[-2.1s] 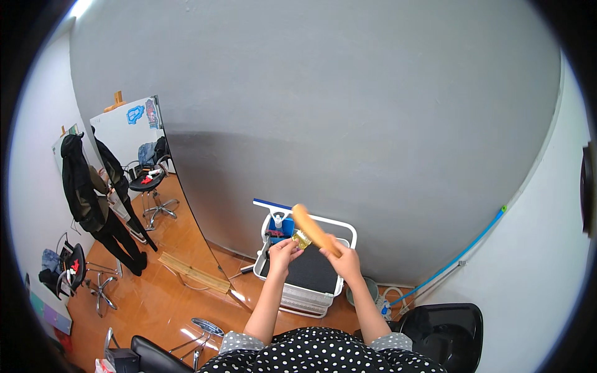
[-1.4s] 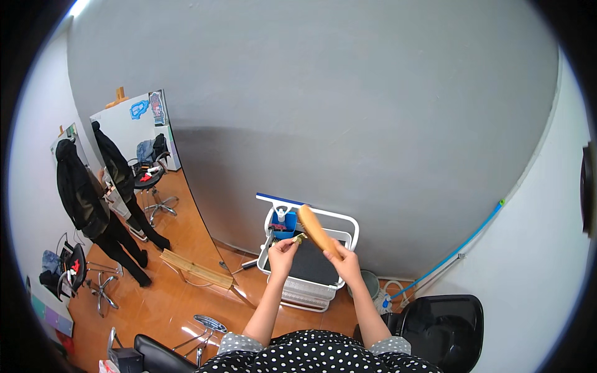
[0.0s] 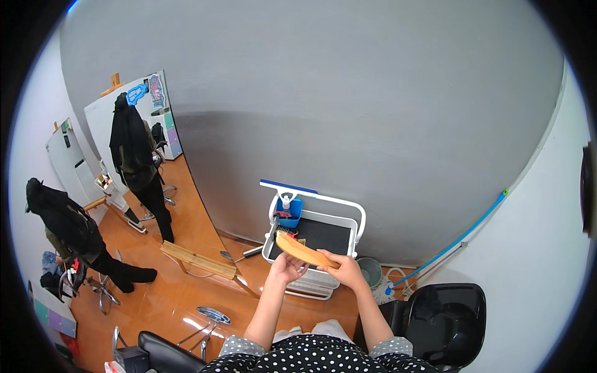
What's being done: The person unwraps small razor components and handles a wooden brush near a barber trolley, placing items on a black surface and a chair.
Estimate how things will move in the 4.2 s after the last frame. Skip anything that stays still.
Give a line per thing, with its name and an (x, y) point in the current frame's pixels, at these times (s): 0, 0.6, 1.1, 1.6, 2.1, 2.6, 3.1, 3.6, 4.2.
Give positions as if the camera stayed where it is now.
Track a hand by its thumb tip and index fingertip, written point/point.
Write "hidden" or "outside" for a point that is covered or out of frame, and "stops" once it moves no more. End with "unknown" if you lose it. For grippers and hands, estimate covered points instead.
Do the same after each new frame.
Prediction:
wooden-handled brush: (307, 253) (346, 233) (338, 267) (340, 267) (345, 268) stops
gold clipper guard: hidden (312, 247) (310, 266) (312, 263) (309, 258) (301, 240) (292, 241) stops
left hand: (296, 248)/(299, 249) (310, 253)/(311, 250) (309, 270)/(310, 268) (309, 268)/(311, 266) (306, 260)/(309, 259) (282, 244)/(285, 237) (283, 244)/(284, 237) (280, 246)/(281, 242) (242, 288)/(240, 284)
right hand: (320, 266)/(323, 246) (348, 249)/(355, 238) (346, 273)/(339, 265) (333, 268)/(328, 262) (314, 257)/(309, 255) (303, 242)/(304, 244) (296, 243)/(299, 244) (299, 243)/(301, 243) (259, 271)/(257, 272)

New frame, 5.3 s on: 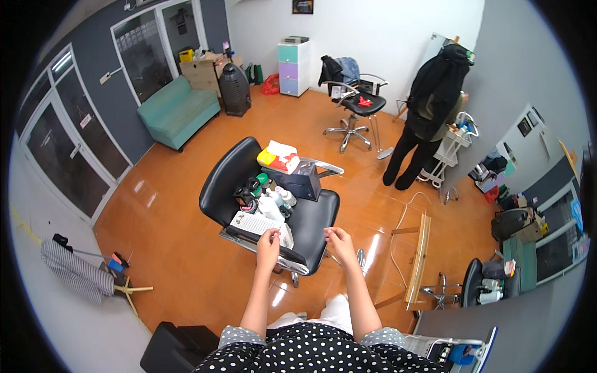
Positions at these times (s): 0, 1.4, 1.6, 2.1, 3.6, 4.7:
black clipper guard: hidden hidden hidden (306, 219) (424, 318) outside
left hand: (277, 234)/(279, 230) (287, 240)/(285, 247) (288, 236)/(287, 242) (298, 224)/(298, 226) (423, 316)/(422, 313) outside
right hand: (330, 230)/(326, 230) (295, 239)/(288, 235) (296, 238)/(288, 234) (302, 223)/(302, 217) (431, 324)/(430, 323) outside

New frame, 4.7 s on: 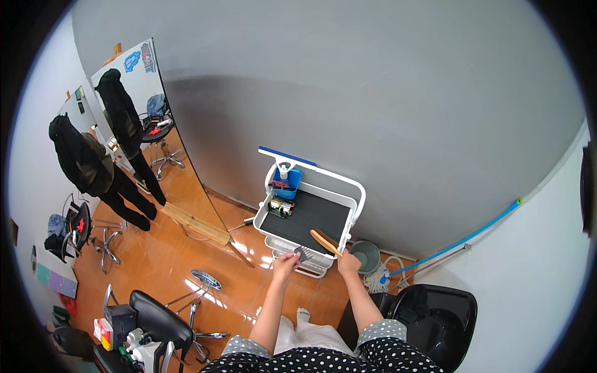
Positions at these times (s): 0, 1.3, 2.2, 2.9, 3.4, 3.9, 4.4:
wooden-handled brush: (329, 244) (311, 222) (301, 216) (235, 233) (220, 305) (216, 327) (228, 313)
black clipper guard: (300, 254) (294, 221) (283, 233) (241, 251) (228, 295) (230, 297) (232, 299)
left hand: (299, 254)/(296, 255) (294, 219)/(292, 221) (283, 236)/(282, 230) (239, 255)/(239, 251) (225, 295)/(226, 290) (223, 307)/(224, 303) (228, 306)/(228, 301)
right hand: (340, 256)/(344, 255) (334, 237)/(330, 248) (304, 220)/(302, 230) (270, 245)/(269, 254) (263, 300)/(266, 311) (260, 317)/(263, 326) (270, 312)/(269, 321)

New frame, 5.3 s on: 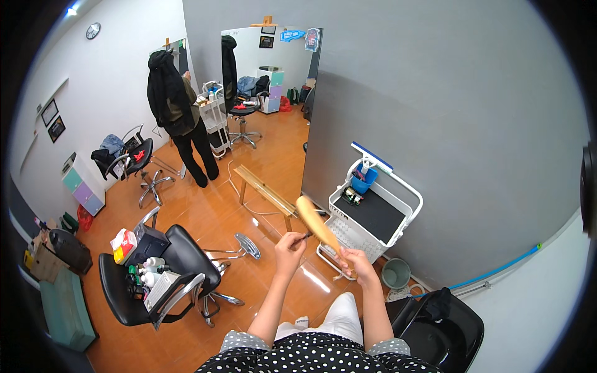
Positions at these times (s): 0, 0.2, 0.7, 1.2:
wooden-handled brush: (320, 228) (324, 222) (328, 230) (367, 217)
black clipper guard: (307, 236) (303, 227) (315, 234) (344, 227)
left hand: (304, 240)/(302, 238) (300, 234)/(300, 233) (310, 235)/(314, 236) (338, 235)/(337, 232)
right hand: (344, 246)/(338, 257) (346, 247)/(340, 256) (353, 249)/(348, 259) (370, 234)/(364, 242)

